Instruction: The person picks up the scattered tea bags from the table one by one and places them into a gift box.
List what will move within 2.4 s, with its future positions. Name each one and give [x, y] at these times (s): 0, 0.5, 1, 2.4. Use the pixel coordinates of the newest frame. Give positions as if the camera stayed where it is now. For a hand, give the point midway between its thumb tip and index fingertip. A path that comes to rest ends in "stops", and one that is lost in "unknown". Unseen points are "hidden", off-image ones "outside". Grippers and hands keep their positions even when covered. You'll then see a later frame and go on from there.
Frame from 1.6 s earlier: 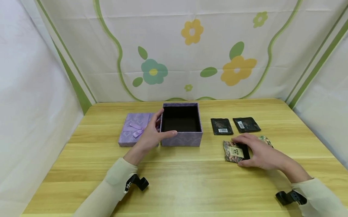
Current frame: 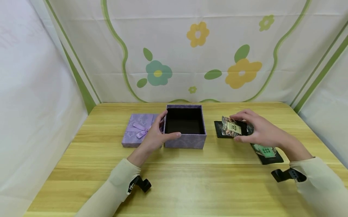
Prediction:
tea bag with yellow label: [234, 127] [223, 116] [209, 114] [186, 123]
right hand: [233, 128] [222, 116] [207, 114] [184, 124]

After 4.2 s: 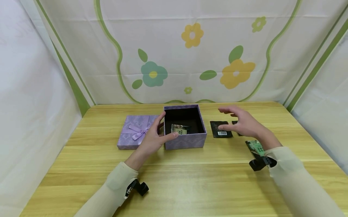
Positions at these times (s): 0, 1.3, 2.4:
right hand: [220, 118] [220, 129] [222, 127]

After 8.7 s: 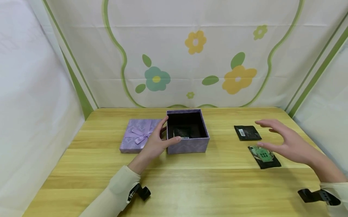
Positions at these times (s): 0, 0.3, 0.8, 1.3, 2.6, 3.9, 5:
right hand: [258, 134] [263, 141] [265, 153] [265, 156] [265, 158] stops

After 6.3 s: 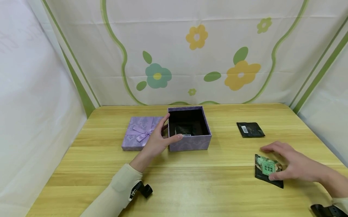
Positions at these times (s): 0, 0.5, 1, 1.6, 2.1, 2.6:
tea bag with green label: [269, 169] [269, 157] [269, 155] [263, 157] stops
right hand: [266, 164] [265, 154] [271, 156] [266, 155] stops

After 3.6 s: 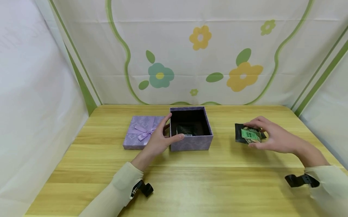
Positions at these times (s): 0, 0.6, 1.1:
tea bag with green label: [250, 134] [225, 121] [203, 118]
right hand: [247, 136] [223, 122] [202, 118]

